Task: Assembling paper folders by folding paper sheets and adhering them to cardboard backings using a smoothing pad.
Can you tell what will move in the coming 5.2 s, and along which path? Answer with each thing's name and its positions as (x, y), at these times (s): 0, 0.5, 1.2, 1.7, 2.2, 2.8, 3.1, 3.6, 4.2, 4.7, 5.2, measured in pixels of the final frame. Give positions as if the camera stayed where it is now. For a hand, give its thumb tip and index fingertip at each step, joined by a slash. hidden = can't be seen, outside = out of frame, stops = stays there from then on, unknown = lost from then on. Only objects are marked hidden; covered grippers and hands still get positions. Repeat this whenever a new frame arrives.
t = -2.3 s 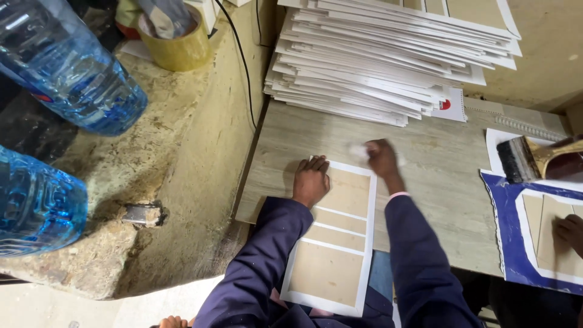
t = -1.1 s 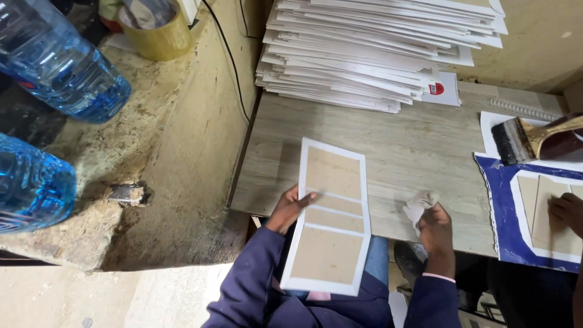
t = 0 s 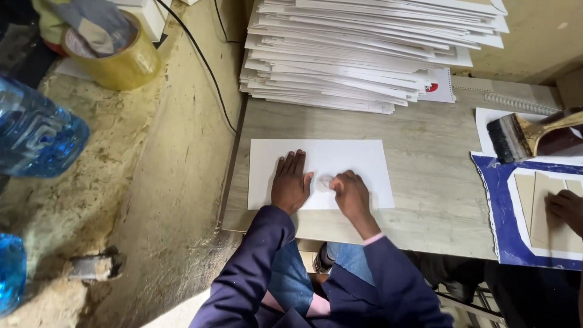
small white cloth smoothing pad: (326, 183) (327, 184) (318, 247) (337, 189) (342, 151) (315, 149) (321, 191) (314, 142) (326, 225) (545, 284) (337, 197)
left hand: (313, 171)/(304, 154) (308, 167)/(301, 153) (318, 197)/(333, 187) (293, 166)/(282, 150) (300, 167)/(287, 155) stops
right hand: (335, 187)/(334, 188) (333, 189)/(332, 189) (330, 227)/(323, 229) (340, 194)/(339, 192) (344, 152)/(342, 155) (324, 150)/(320, 153) (325, 193)/(324, 198) (323, 146)/(320, 149) (334, 222)/(332, 222) (550, 248)/(528, 243) (345, 194)/(344, 194)

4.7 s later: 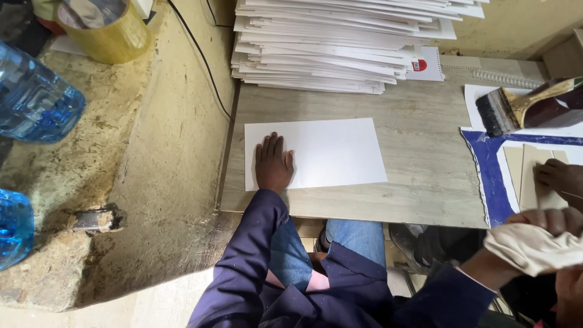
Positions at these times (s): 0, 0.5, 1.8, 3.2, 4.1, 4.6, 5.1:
small white cloth smoothing pad: (533, 248) (330, 176) (306, 164) (322, 157) (309, 122) (371, 136) (343, 121)
right hand: (536, 213)/(516, 210) (337, 173)/(337, 173) (310, 166)/(312, 168) (328, 162)/(327, 162) (316, 126)/(314, 127) (371, 140)/(369, 142) (341, 123)/(341, 126)

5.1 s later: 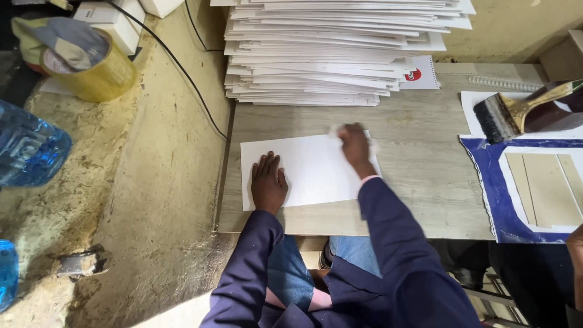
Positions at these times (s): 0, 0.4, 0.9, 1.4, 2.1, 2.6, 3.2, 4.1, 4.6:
white paper-covered cardboard folder: (309, 170) (309, 169) (308, 168) (306, 171) (307, 174) (309, 172) (346, 143) outside outside
small white cloth smoothing pad: (338, 133) (319, 190) (351, 139) (248, 165) (274, 208) (233, 198) (237, 197) (265, 198) (267, 202)
left hand: (281, 169)/(278, 156) (281, 169)/(279, 157) (297, 177)/(301, 167) (291, 189)/(293, 184) (269, 203)/(265, 185) (228, 196)/(227, 185) (232, 193)/(235, 186) (265, 194)/(266, 189) (268, 199)/(268, 191)
right hand: (337, 136)/(337, 139) (324, 190)/(323, 192) (355, 140)/(354, 142) (256, 166)/(255, 166) (276, 202)/(271, 196) (279, 233)/(271, 196) (386, 171)/(383, 168) (271, 84)/(268, 58) (499, 162)/(517, 159)

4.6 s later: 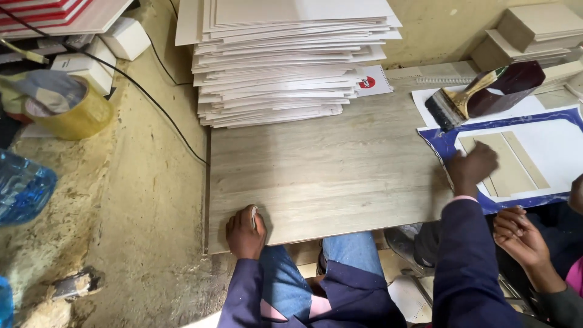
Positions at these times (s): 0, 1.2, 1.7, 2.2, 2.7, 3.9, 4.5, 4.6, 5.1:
white paper-covered cardboard folder: (301, 7) (312, 25) (300, 187) (292, 195) stops
small white cloth smoothing pad: (254, 217) (255, 218) (274, 236) (282, 246) (337, 185) (320, 203) (315, 200) (312, 194) (292, 163)
left hand: (255, 214)/(254, 207) (255, 215)/(254, 208) (276, 229)/(277, 227) (287, 241)/(286, 231) (278, 202)/(256, 189) (287, 202)/(266, 188) stops
right hand: (454, 149)/(468, 144) (358, 58)/(345, 42) (339, 209)/(326, 205) (317, 235)/(309, 213) (338, 191)/(335, 174) (319, 210)/(316, 205) (319, 202)/(317, 204) (316, 195)/(315, 200) (293, 164)/(293, 168)

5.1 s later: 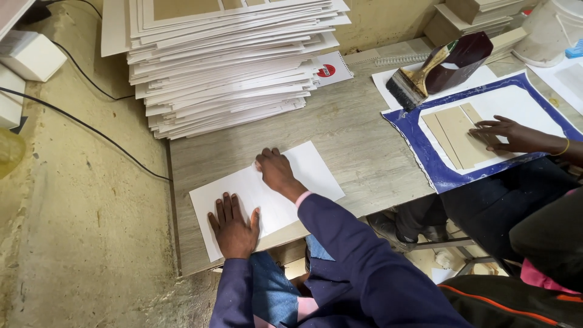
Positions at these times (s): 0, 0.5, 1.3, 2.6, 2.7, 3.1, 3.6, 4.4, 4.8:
small white cloth smoothing pad: (259, 166) (278, 219) (270, 224) (264, 234) (262, 226) (251, 203) (262, 229) (255, 182) (278, 220)
left hand: (258, 209)/(234, 197) (257, 208)/(234, 196) (249, 208)/(232, 196) (240, 213)/(233, 196) stops
right hand: (260, 167)/(261, 171) (282, 221)/(280, 221) (274, 223)/(276, 226) (272, 235)/(270, 236) (269, 226)/(266, 228) (255, 205)/(255, 207) (267, 227)/(265, 230) (258, 184)/(259, 186) (283, 220)/(282, 223)

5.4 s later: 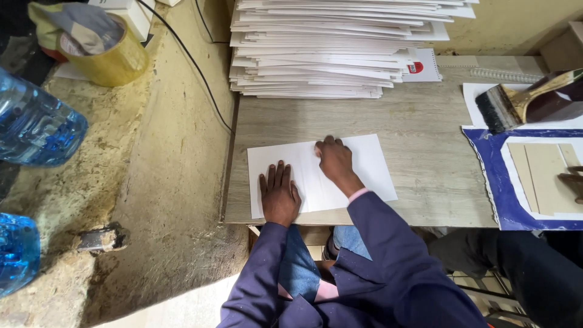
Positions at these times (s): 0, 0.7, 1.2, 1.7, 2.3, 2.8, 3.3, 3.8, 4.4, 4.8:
small white cloth smoothing pad: (318, 150) (333, 147) (335, 175) (337, 184) stops
left hand: (293, 183)/(288, 166) (293, 183)/(289, 165) (293, 183)/(289, 165) (294, 183)/(289, 166) (324, 201)/(324, 186) unknown
right hand: (320, 154)/(319, 156) (337, 152)/(335, 155) (337, 177)/(336, 178) (340, 188)/(339, 189) (337, 190)/(340, 189) (339, 186)/(339, 185) (342, 190)/(339, 187) (348, 194)/(340, 187) (346, 192)/(340, 188) (339, 188)/(338, 187)

